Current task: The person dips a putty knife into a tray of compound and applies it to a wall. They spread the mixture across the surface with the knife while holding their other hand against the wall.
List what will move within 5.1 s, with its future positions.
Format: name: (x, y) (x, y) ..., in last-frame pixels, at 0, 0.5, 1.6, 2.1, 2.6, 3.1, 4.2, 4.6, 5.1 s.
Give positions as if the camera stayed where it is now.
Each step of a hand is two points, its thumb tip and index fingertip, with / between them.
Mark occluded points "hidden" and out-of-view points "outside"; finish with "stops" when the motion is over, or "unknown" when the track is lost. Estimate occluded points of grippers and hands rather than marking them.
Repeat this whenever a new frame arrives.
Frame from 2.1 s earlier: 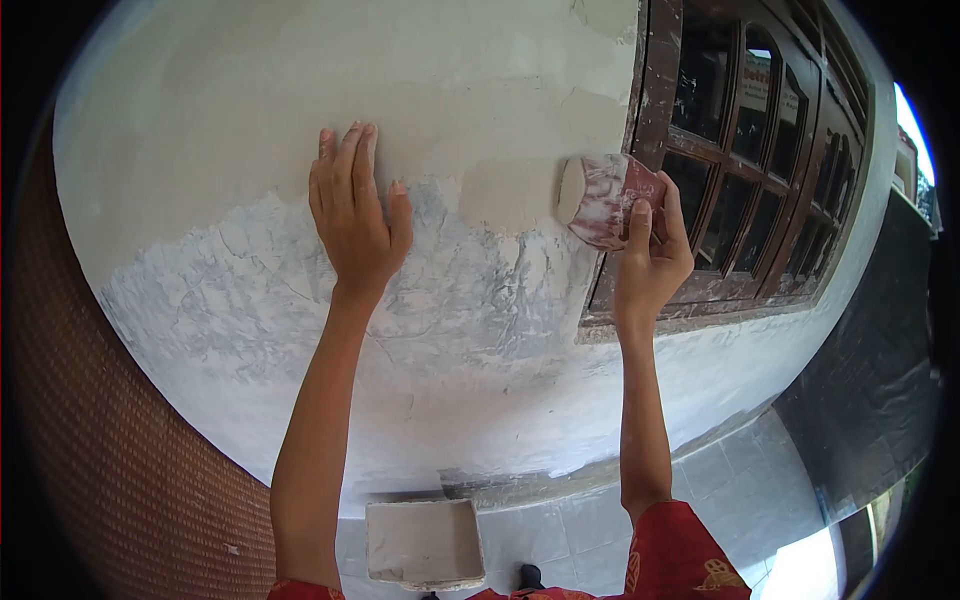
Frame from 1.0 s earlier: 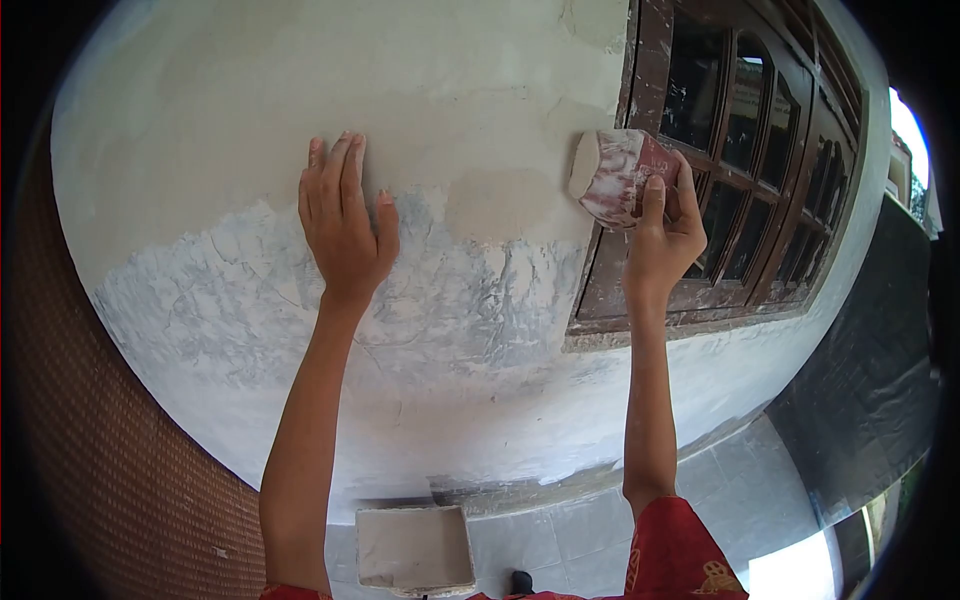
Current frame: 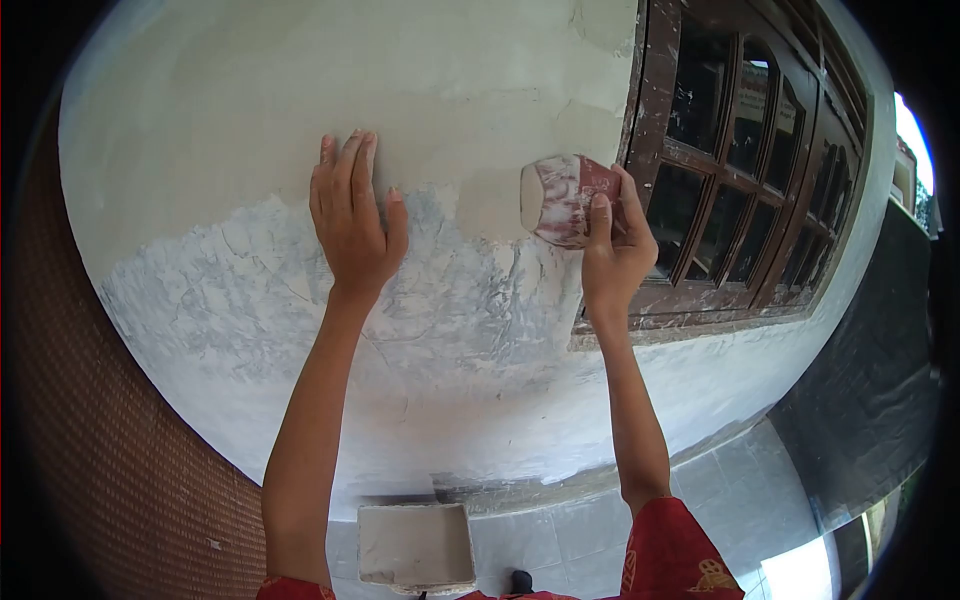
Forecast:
red plastic putty knife: (569, 201) (591, 212) (594, 181) (588, 214) (530, 212) (562, 201) (625, 214) (600, 221) (573, 208)
left hand: (388, 188)/(373, 137) (392, 186)/(374, 136) (389, 185)/(368, 137) (391, 186)/(370, 137) (389, 188)/(372, 137) (388, 187)/(370, 136) (389, 187)/(372, 137) (387, 185)/(369, 136) (335, 214)/(314, 152)
right hand: (597, 196)/(612, 167) (621, 209)/(636, 179) (612, 173)/(632, 143) (619, 211)/(634, 180) (566, 209)/(578, 177) (610, 202)/(623, 172) (653, 214)/(665, 190) (622, 221)/(638, 196) (621, 217)/(630, 192)

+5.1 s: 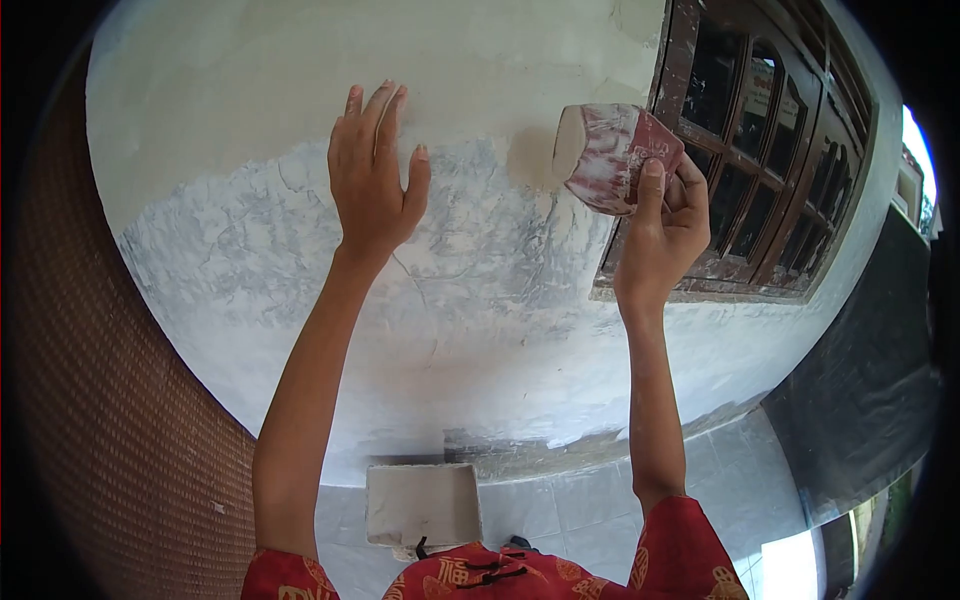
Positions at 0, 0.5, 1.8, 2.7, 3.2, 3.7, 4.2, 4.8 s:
red plastic putty knife: (615, 156) (561, 113) (394, 492) (392, 531) (394, 536) (392, 536) (397, 530) (351, 459)
left hand: (412, 147)/(404, 90) (259, 215)/(227, 143) (324, 507)/(309, 480) (382, 544)/(361, 530) (386, 544)/(364, 529) (387, 543)/(365, 529) (377, 540)/(358, 527) (299, 459)/(282, 433)
right hand: (652, 164)/(658, 149) (613, 161)/(677, 108) (411, 506)/(396, 494) (403, 532)/(392, 526) (405, 536)/(393, 529) (401, 534)/(391, 529) (402, 523)/(401, 515) (359, 458)/(359, 449)

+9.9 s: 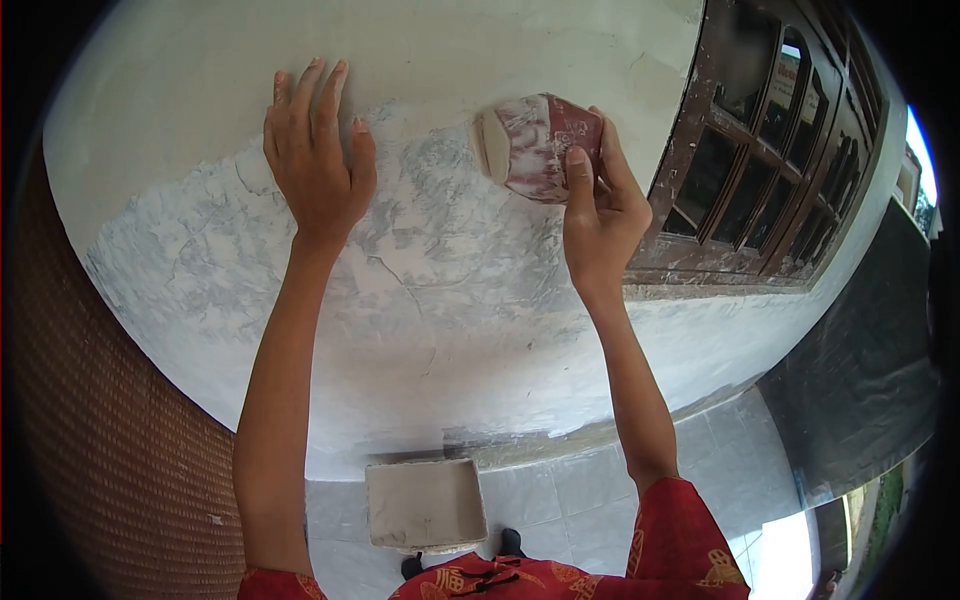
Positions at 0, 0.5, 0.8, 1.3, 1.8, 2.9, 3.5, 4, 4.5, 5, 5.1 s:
red plastic putty knife: (542, 147) (603, 150) (534, 129) (599, 111) (527, 144) (559, 137) (625, 161) (662, 163) (613, 156) (561, 160) (548, 162)
right hand: (573, 153)/(598, 116) (631, 155)/(650, 135) (570, 130)/(591, 103) (632, 116)/(651, 94) (565, 144)/(588, 116) (595, 139)/(613, 112) (654, 166)/(670, 149) (679, 167)/(692, 150) (629, 158)/(647, 139) (594, 164)/(611, 139) (575, 167)/(593, 142)

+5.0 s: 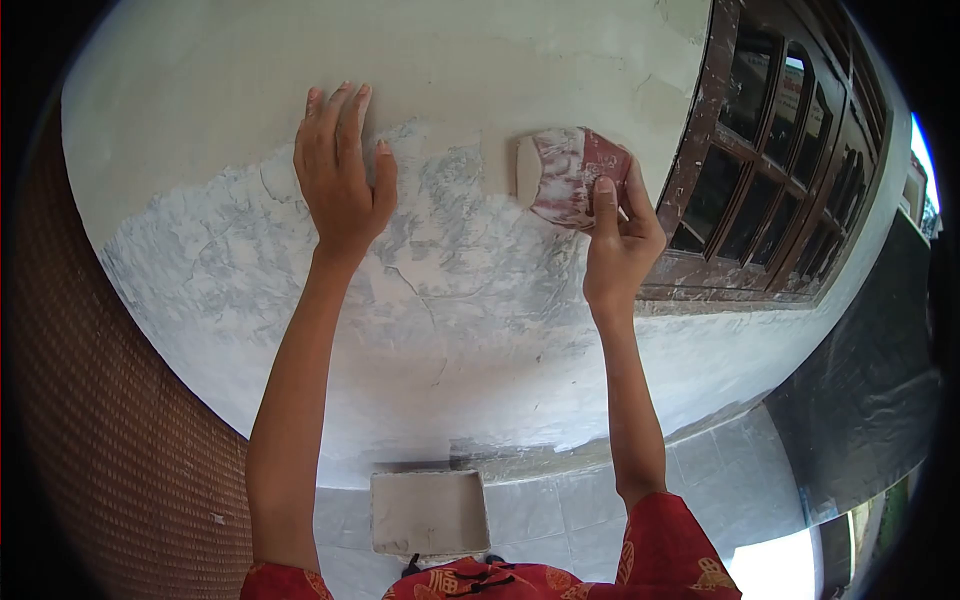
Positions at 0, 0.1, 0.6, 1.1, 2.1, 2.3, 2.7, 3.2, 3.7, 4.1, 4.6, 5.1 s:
red plastic putty knife: (571, 178) (559, 180) (629, 185) (569, 189) (618, 177) (610, 177) (645, 182) (588, 160) (544, 137) (541, 134) (582, 152) (659, 172)
right hand: (602, 183)/(619, 159) (584, 186)/(602, 162) (644, 187)/(661, 166) (599, 191)/(616, 164) (645, 182)/(661, 162) (638, 182)/(653, 157) (679, 196)/(691, 176) (620, 163)/(635, 140) (581, 140)/(598, 113) (577, 136)/(596, 109) (609, 154)/(628, 131) (676, 178)/(690, 162)

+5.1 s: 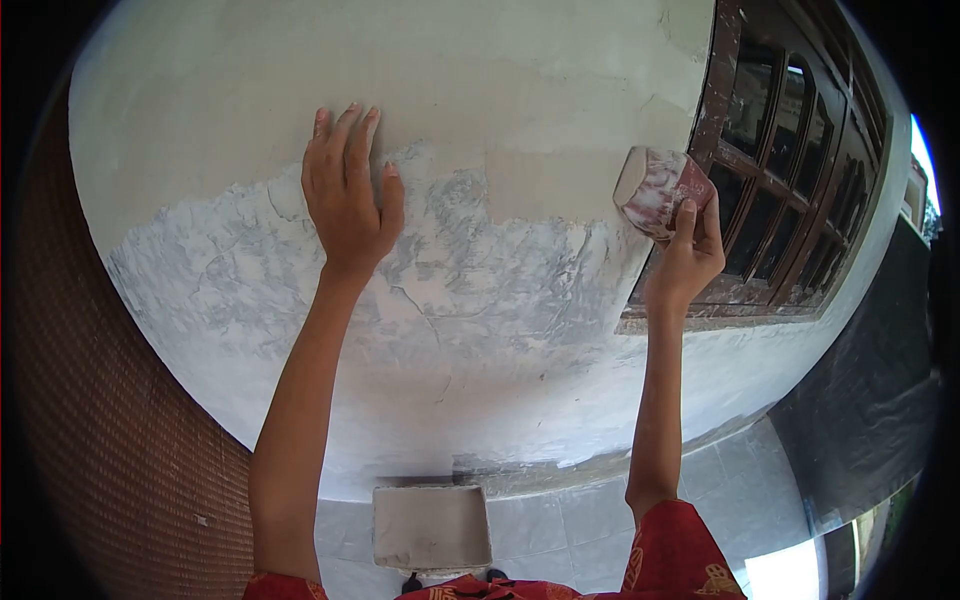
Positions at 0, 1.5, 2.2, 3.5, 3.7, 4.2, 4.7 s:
red plastic putty knife: (662, 192) (669, 203) (591, 167) (646, 189) (617, 202) (648, 211) (513, 222)
left hand: (387, 161)/(374, 111) (386, 160)/(371, 112) (383, 159)/(367, 112) (390, 160)/(377, 114) (387, 160)/(373, 113) (375, 159)/(364, 101) (251, 240)/(220, 173)
right hand: (679, 198)/(693, 181) (694, 214)/(703, 195) (622, 170)/(639, 148) (676, 200)/(688, 179) (644, 208)/(657, 187) (680, 222)/(684, 200) (556, 264)/(562, 206)

